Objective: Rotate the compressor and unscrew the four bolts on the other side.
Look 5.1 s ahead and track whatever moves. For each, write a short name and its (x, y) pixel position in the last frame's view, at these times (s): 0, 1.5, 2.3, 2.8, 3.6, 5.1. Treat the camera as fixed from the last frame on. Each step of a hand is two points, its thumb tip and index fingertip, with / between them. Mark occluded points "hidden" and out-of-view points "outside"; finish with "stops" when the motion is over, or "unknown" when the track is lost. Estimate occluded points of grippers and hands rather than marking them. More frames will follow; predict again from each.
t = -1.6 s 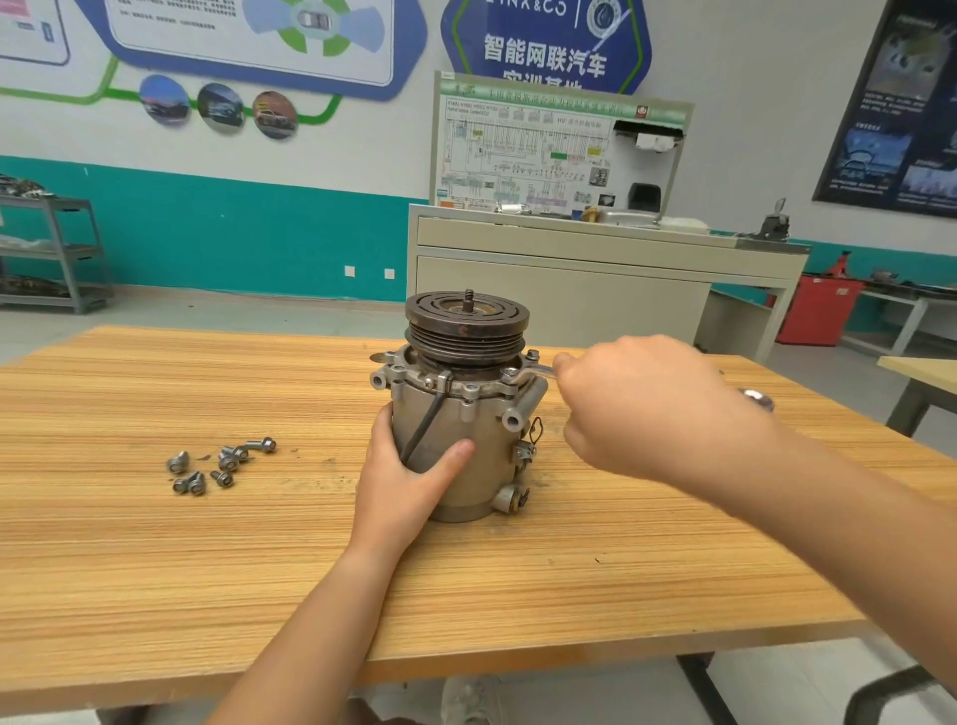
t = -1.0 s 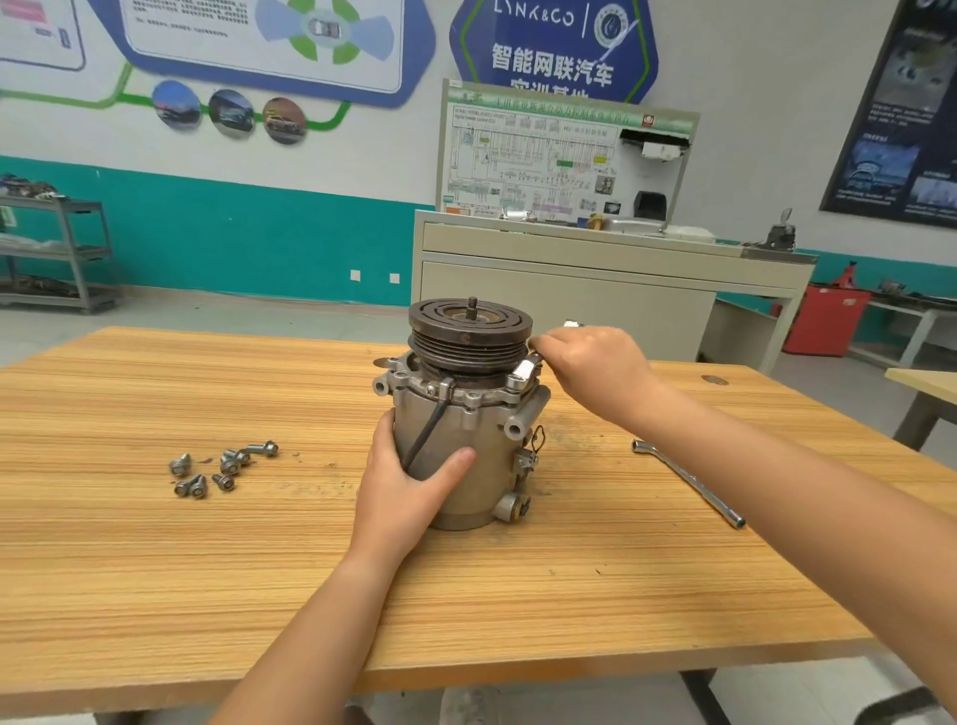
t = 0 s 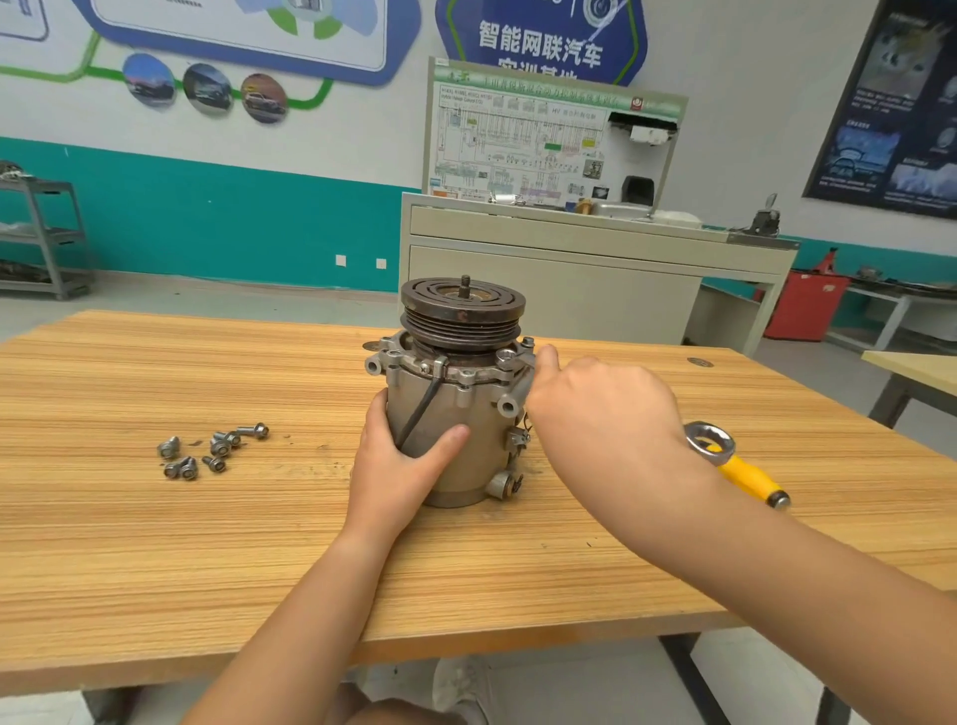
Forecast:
silver offset ring wrench: (591, 393) (553, 323) (602, 377) (610, 344) (609, 354) (617, 361)
right hand: (569, 386)/(528, 328) (567, 317)/(541, 317) (583, 361)/(567, 352) (606, 335)/(553, 316) (593, 359)/(560, 309) (594, 359)/(566, 318)

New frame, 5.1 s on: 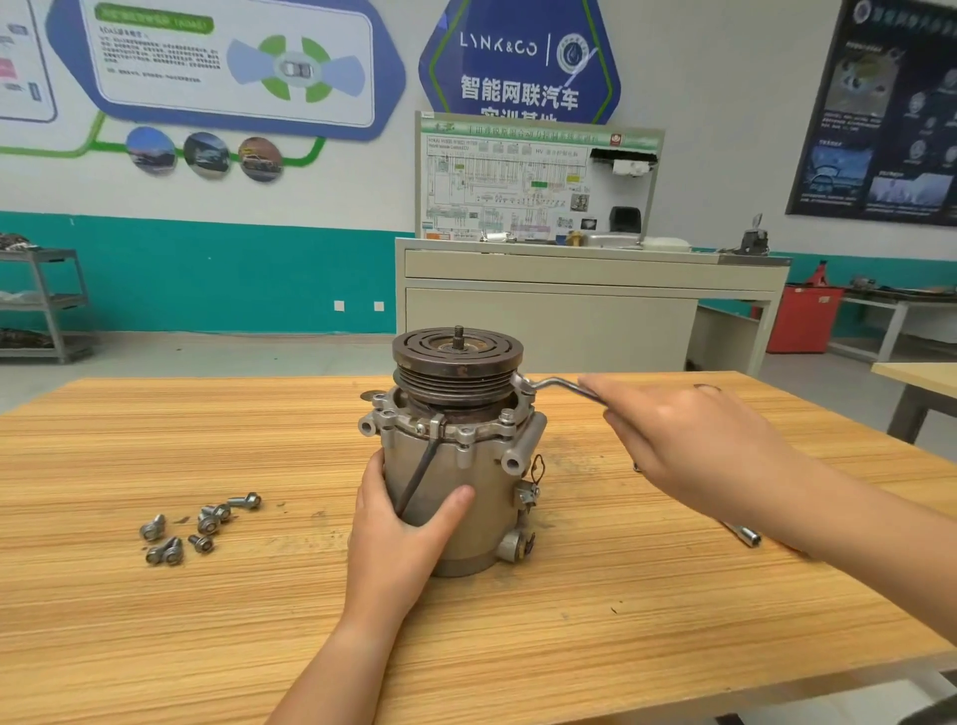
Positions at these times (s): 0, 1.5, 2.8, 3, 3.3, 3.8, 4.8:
silver offset ring wrench: (625, 408) (612, 408) (541, 366) (555, 365) (615, 409) (613, 430) (540, 368)
right hand: (601, 408)/(567, 365) (592, 414)/(560, 358) (575, 391)/(553, 376) (572, 391)/(559, 375) (605, 423)/(565, 353) (605, 424)/(541, 365) (554, 365)/(530, 358)

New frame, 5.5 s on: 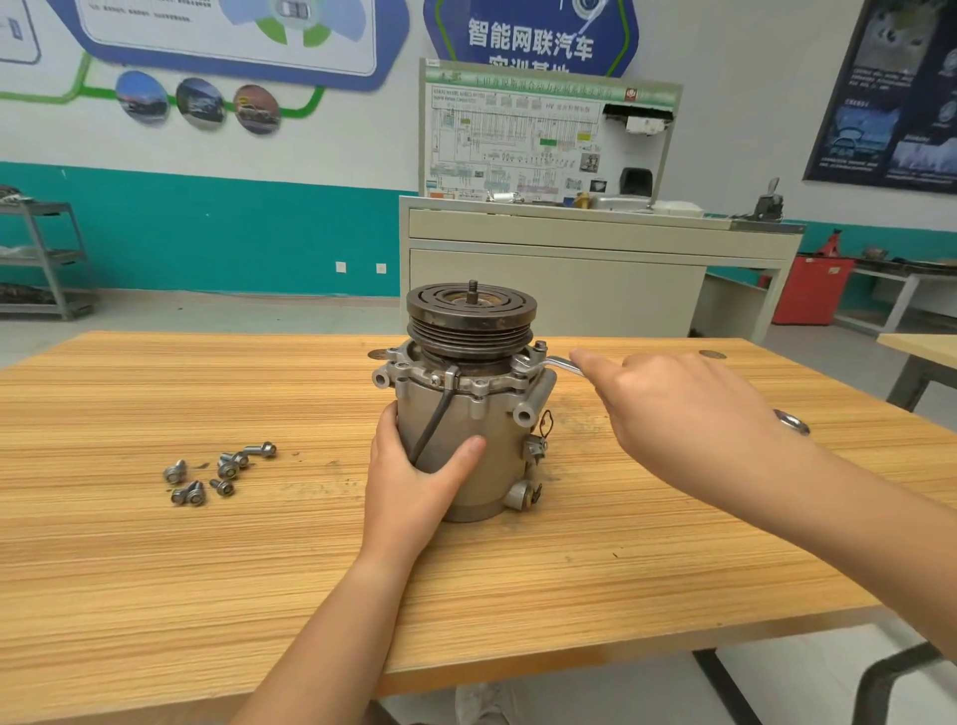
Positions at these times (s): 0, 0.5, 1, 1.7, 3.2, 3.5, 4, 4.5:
silver offset ring wrench: (636, 386) (630, 338) (601, 286) (635, 380) (637, 380) (642, 371) (628, 324) (600, 314)
right hand: (613, 372)/(557, 318) (616, 328)/(574, 324) (584, 295)/(568, 270) (617, 370)/(572, 338) (596, 364)/(543, 334) (614, 355)/(567, 333) (624, 311)/(561, 313) (580, 305)/(568, 279)

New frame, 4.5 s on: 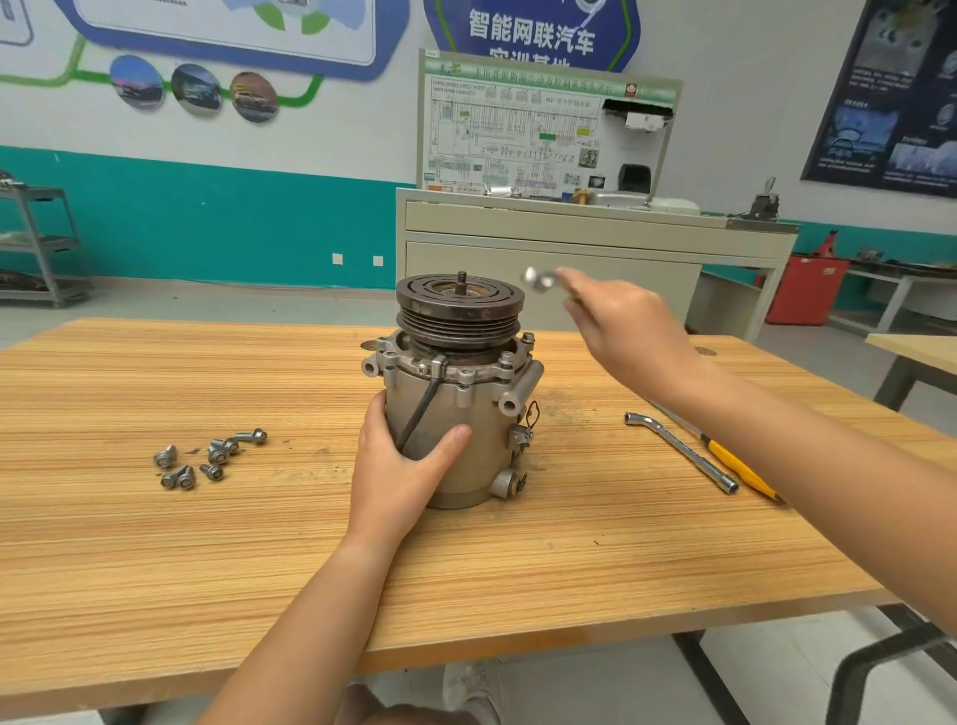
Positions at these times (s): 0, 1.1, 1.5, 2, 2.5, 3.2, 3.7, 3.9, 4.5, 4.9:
silver offset ring wrench: (586, 306) (598, 310) (571, 310) (636, 374) (614, 350) (543, 304) (627, 378) (617, 368) (599, 307) (588, 266)
right hand: (567, 298)/(556, 272) (603, 304)/(569, 306) (557, 303)/(551, 294) (629, 365)/(587, 332) (592, 355)/(571, 352) (560, 300)/(528, 285) (611, 367)/(555, 309) (601, 364)/(563, 351) (604, 295)/(557, 297) (579, 287)/(574, 275)

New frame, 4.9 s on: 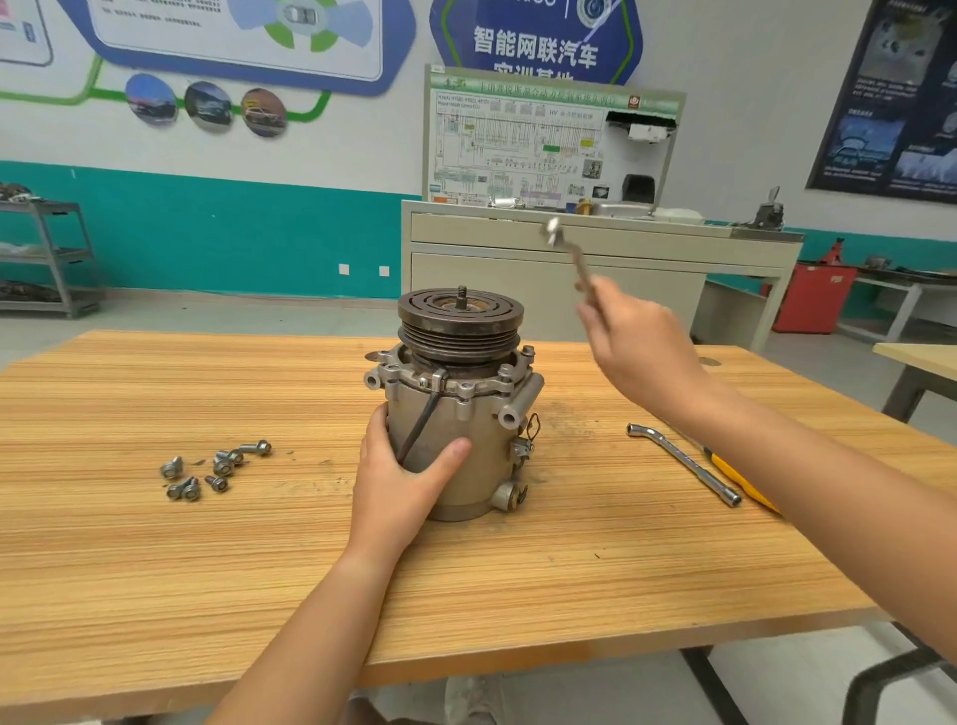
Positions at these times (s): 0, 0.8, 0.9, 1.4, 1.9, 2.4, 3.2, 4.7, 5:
silver offset ring wrench: (586, 281) (615, 360) (615, 332) (591, 316) (615, 385) (616, 382) (566, 335) (569, 334) (589, 337)
right hand: (577, 302)/(572, 290) (607, 357)/(557, 347) (614, 327)/(571, 334) (576, 316)/(576, 310) (599, 376)/(563, 354) (587, 385)/(565, 392) (582, 329)/(562, 333) (590, 324)/(562, 325) (571, 324)/(555, 299)

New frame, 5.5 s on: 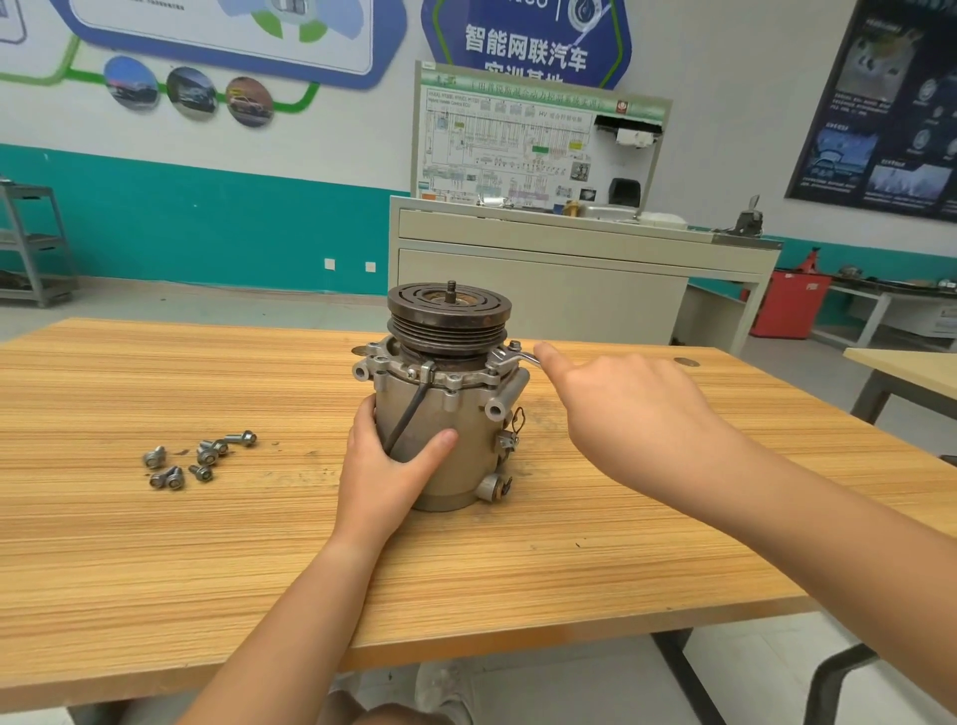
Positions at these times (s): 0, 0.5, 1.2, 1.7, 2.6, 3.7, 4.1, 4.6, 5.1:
silver offset ring wrench: (601, 387) (598, 356) (573, 386) (560, 386) (546, 399) (564, 388) (587, 387) (541, 398) (536, 342)
left hand: (450, 430)/(382, 384) (451, 430)/(383, 383) (485, 419)/(364, 349) (443, 400)/(364, 330) (420, 423)/(362, 373) (437, 442)/(372, 391) (434, 440)/(372, 388) (435, 439)/(373, 389) (429, 435)/(361, 382)
right hand: (592, 375)/(527, 307) (572, 342)/(514, 316) (544, 351)/(530, 360) (520, 354)/(507, 375) (511, 384)/(463, 309) (545, 397)/(497, 332) (561, 372)/(509, 349) (549, 382)/(456, 355) (548, 343)/(524, 335)

